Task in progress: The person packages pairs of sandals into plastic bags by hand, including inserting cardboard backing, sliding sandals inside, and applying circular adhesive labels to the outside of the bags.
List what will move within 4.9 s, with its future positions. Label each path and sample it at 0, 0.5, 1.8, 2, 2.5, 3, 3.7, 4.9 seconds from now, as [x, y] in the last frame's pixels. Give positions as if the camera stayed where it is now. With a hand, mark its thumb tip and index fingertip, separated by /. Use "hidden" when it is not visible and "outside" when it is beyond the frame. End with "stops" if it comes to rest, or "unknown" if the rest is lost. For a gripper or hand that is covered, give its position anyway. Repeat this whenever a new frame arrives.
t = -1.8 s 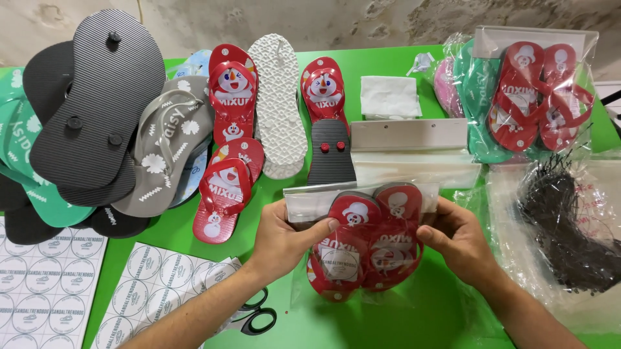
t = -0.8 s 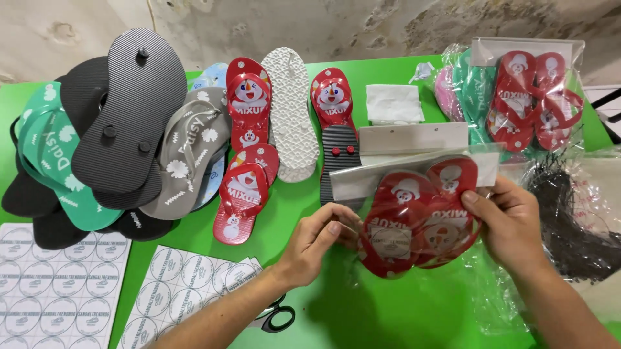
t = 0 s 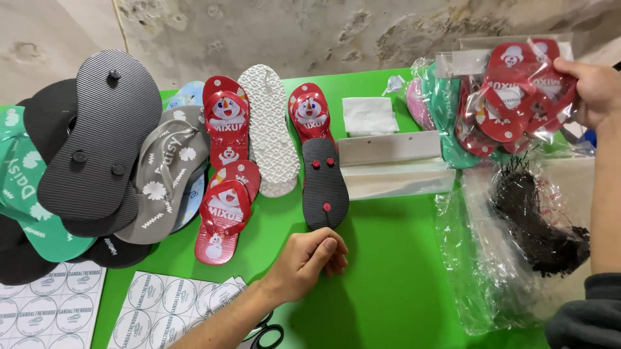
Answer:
bagged pair of red sandals with round label: [519, 89] [509, 101] stops
clear plastic bag with white header: hidden hidden hidden hidden hidden [393, 168] [395, 173] [387, 180]
left hand: [335, 240]/[342, 256] [336, 242]/[343, 258] [350, 255]/[347, 262] [351, 260]/[351, 260] [351, 263]/[352, 263] stops
right hand: [555, 61]/[551, 77] [534, 77]/[539, 89] [406, 234]/[397, 205] [396, 260]/[386, 231] [409, 207]/[401, 179] [414, 203]/[402, 189] [415, 200]/[413, 196] [398, 215]/[396, 197]

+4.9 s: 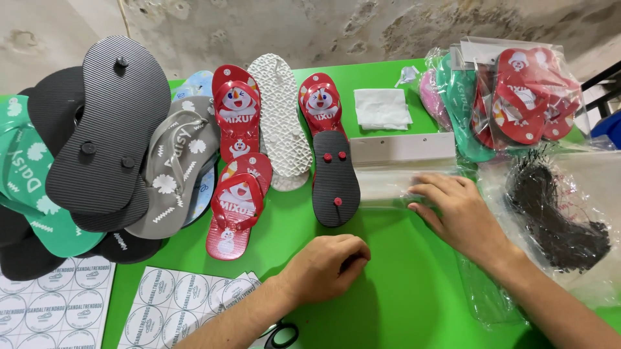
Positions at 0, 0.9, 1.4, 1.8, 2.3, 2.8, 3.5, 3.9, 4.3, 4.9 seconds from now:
clear plastic bag with white header: [400, 174] [404, 175] [406, 154] [415, 130] [396, 176] [368, 199] [304, 200] [318, 242] [375, 286] [370, 288]
stack of folded plastic bags with white headers: [403, 161] [403, 161] [409, 165] [408, 153] [398, 179] [398, 179] [405, 177] [399, 164] stops
left hand: [362, 260]/[363, 260] [361, 261]/[364, 260] [361, 261]/[362, 260] [361, 261]/[362, 260] [363, 255]/[362, 228] [344, 232]/[339, 235] [298, 226]/[312, 220] [337, 282]/[333, 279] [375, 316]/[354, 322] outside/[361, 322]
right hand: [412, 211]/[410, 193] [428, 195]/[425, 178] [441, 150]/[444, 140] [461, 108]/[467, 98] [455, 148]/[451, 139] [414, 168]/[407, 146] [408, 206]/[392, 174] [394, 197]/[396, 161] [401, 202]/[397, 164] [409, 204]/[398, 180]

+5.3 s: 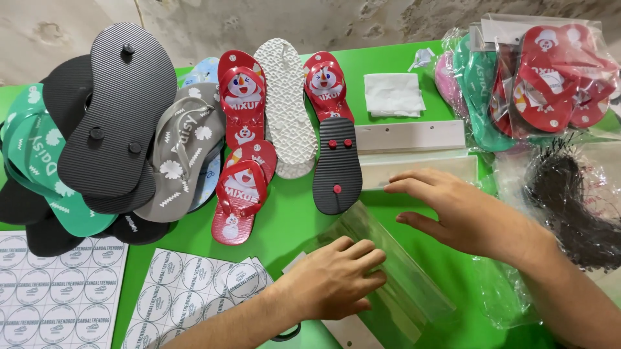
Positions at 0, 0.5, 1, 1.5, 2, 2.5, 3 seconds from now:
clear plastic bag with white header: [374, 281] [380, 284] [388, 283] [389, 275] [393, 271] [398, 269] [397, 266]
left hand: [368, 302]/[370, 281] [370, 310]/[395, 266] [364, 313]/[393, 272] [364, 314]/[392, 271] [363, 316]/[391, 272] [359, 313]/[389, 273] [342, 302]/[374, 271]
right hand: [399, 219]/[386, 190] [389, 241]/[396, 215] [403, 230]/[408, 226] [400, 230]/[382, 182] [414, 211]/[411, 147] [417, 207]/[430, 199] [425, 179]/[435, 163]

